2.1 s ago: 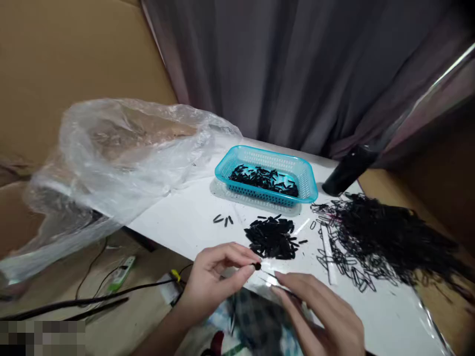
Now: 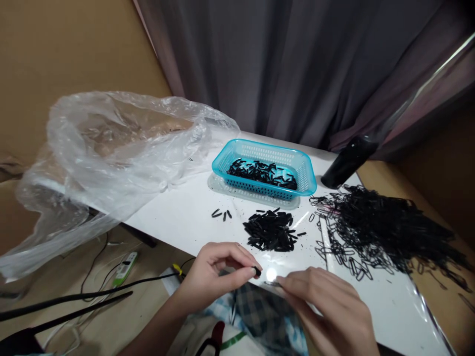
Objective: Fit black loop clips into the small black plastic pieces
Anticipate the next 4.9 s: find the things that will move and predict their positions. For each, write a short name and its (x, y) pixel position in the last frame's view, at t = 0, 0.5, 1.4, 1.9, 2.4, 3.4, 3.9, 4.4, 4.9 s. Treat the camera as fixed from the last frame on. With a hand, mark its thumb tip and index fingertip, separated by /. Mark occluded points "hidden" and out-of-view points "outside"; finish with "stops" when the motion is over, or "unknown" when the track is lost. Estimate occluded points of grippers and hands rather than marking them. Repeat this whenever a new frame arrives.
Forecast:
black tweezers: (286, 288) (286, 285) (292, 262) (289, 248) (288, 244) (284, 245) (284, 247) (281, 248) (279, 248)
small black plastic piece: (257, 271) (257, 272) (215, 206) stops
left hand: (254, 272)/(255, 275) (256, 273)/(255, 275) (223, 215)/(223, 213) (251, 239)/(252, 239) (248, 234)/(260, 222) (250, 238)/(259, 224) stops
right hand: (289, 290)/(280, 290) (289, 289)/(275, 283) (288, 264)/(284, 259) (285, 251)/(281, 242) (282, 247)/(279, 236) (281, 249)/(275, 238) (278, 248)/(272, 240) (274, 245)/(265, 243) (276, 248)/(265, 244)

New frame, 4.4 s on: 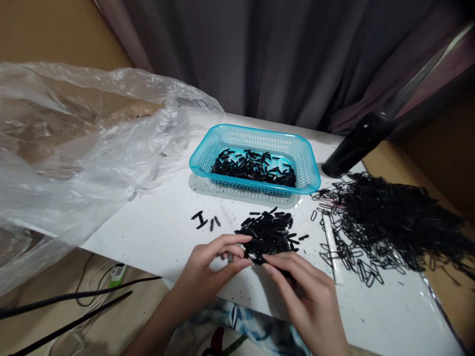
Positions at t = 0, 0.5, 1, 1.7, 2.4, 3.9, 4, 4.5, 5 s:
black tweezers: (282, 272) (279, 271) (272, 267) (285, 257) (295, 272) (306, 270) (302, 267) (284, 268) (277, 270)
left hand: (246, 259)/(250, 241) (245, 257)/(250, 240) (236, 256)/(239, 278) (246, 255)/(239, 263) (248, 260)/(244, 263) (243, 251)/(252, 250) (242, 249)/(251, 249) (240, 246)/(245, 251) (238, 246)/(242, 251)
right hand: (273, 267)/(261, 265) (276, 271)/(262, 267) (275, 272)/(259, 260) (282, 258)/(272, 254) (280, 265)/(274, 253) (297, 269)/(289, 245) (298, 270)/(285, 249) (289, 277)/(276, 258) (278, 277)/(269, 264)

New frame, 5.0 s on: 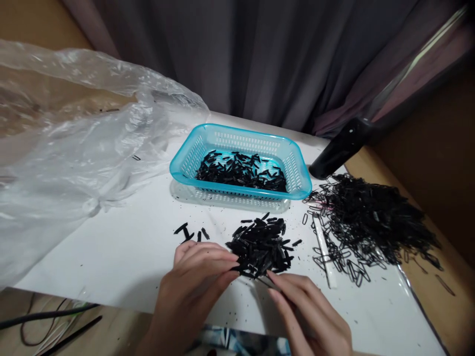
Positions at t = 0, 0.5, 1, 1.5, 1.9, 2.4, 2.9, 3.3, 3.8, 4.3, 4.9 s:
black tweezers: (276, 287) (273, 290) (265, 295) (265, 292) (268, 291) (270, 295) (267, 278) (267, 268) (276, 262) (280, 277) (282, 289)
small black plastic piece: hidden hidden hidden hidden (245, 277) (244, 278) (238, 276) (240, 278) (226, 272) (227, 275) (237, 272)
left hand: (232, 265)/(238, 271) (225, 267)/(231, 285) (221, 265)/(223, 289) (222, 264)/(222, 289) (226, 267)/(225, 292) (224, 266)/(223, 292) (229, 268)/(224, 299) (230, 278)/(237, 299) (217, 273)/(215, 296) (218, 275)/(217, 300) (230, 278)/(240, 287)
right hand: (277, 295)/(267, 282) (274, 300)/(262, 287) (273, 304)/(256, 289) (270, 302)/(254, 289) (273, 304)/(256, 286) (268, 296)/(253, 293) (243, 269)/(240, 282) (245, 267)/(243, 281) (260, 276)/(266, 237) (259, 274)/(254, 256) (268, 288)/(257, 272)

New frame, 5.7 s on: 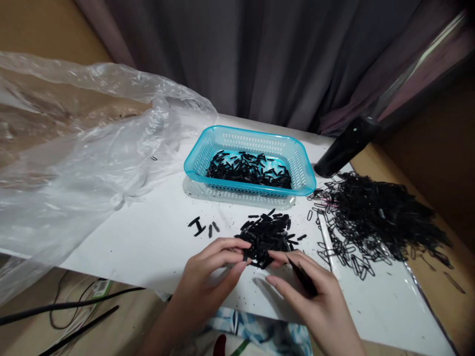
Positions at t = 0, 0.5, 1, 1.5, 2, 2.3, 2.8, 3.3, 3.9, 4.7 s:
black tweezers: (301, 276) (301, 274) (283, 272) (277, 272) (278, 272) (278, 272) (279, 275) (287, 268) (294, 275) (291, 279)
small black plastic piece: (246, 257) (246, 257) (246, 257) (248, 258) (248, 258) (250, 258) (253, 261) (245, 252) (229, 245) (210, 236)
left hand: (240, 261)/(248, 269) (240, 262)/(248, 270) (239, 262)/(248, 268) (240, 264)/(251, 268) (242, 263)/(251, 268) (242, 261)/(252, 268) (241, 265)/(256, 270) (234, 258)/(245, 265) (242, 262)/(249, 257) (241, 254)/(236, 268)
right hand: (269, 276)/(266, 258) (277, 266)/(273, 258) (277, 275)/(263, 260) (275, 278)/(260, 263) (279, 280)/(260, 264) (278, 279)/(260, 261) (283, 285)/(261, 271) (282, 274)/(271, 258) (290, 280)/(283, 266) (286, 283)/(278, 270)

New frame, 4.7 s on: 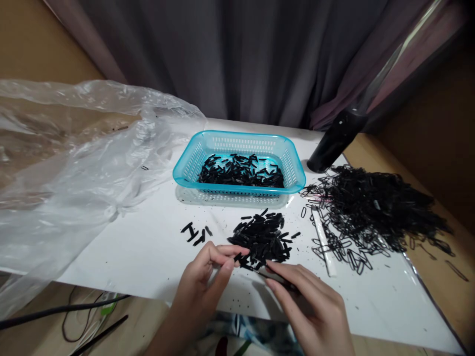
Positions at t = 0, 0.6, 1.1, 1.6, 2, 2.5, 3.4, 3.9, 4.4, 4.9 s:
black tweezers: (280, 279) (272, 282) (270, 281) (270, 286) (283, 281) (266, 283) (266, 277) (265, 289) (267, 286) (270, 284)
small black plastic piece: (238, 257) (239, 265) (239, 268) (239, 272) (235, 268) (232, 272) (232, 272) (233, 273) (237, 270) (232, 268)
left hand: (231, 257)/(226, 272) (237, 264)/(225, 280) (238, 269)/(226, 284) (241, 272)/(225, 286) (234, 266)/(222, 280) (239, 277)/(222, 279) (234, 273)/(223, 281) (234, 274)/(227, 280) (237, 272)/(232, 278) (231, 265)/(223, 276)
right hand: (275, 283)/(266, 270) (271, 284)/(258, 274) (270, 286)/(255, 277) (268, 286)/(253, 286) (268, 275)/(261, 273) (264, 285)/(253, 281) (268, 281)/(256, 276) (265, 292)/(253, 293) (274, 294)/(256, 290) (270, 286)/(258, 285)

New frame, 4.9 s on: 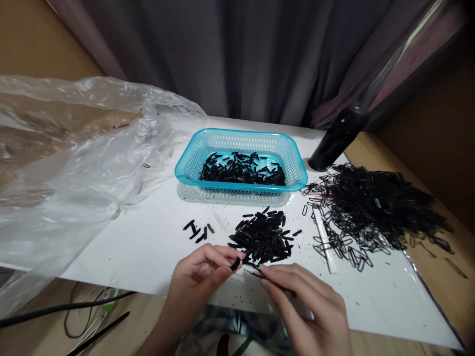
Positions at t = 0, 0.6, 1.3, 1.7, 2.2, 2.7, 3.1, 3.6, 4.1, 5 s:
black tweezers: (272, 280) (263, 286) (297, 286) (296, 287) (283, 283) (278, 288) (272, 285) (274, 286) (271, 283) (273, 288)
small black plastic piece: (235, 264) (236, 262) (196, 214) stops
small black plastic piece: hidden hidden hidden (240, 256) (242, 260) (229, 268) (240, 270) (240, 270) (243, 270) (232, 276)
left hand: (234, 261)/(225, 273) (234, 261)/(223, 275) (232, 262)/(235, 260) (230, 259)/(235, 260) (238, 264)/(243, 263) (227, 267)/(218, 282) (241, 276)/(239, 283) (241, 274)/(238, 283) (244, 274)/(245, 284) (230, 278)/(225, 294)
right hand: (272, 282)/(261, 281) (263, 291)/(251, 285) (296, 294)/(288, 283) (294, 294)/(286, 286) (282, 288)/(272, 279) (273, 292)/(264, 281) (272, 289)/(259, 280) (275, 292)/(261, 280) (279, 292)/(260, 284) (274, 289)/(258, 283)

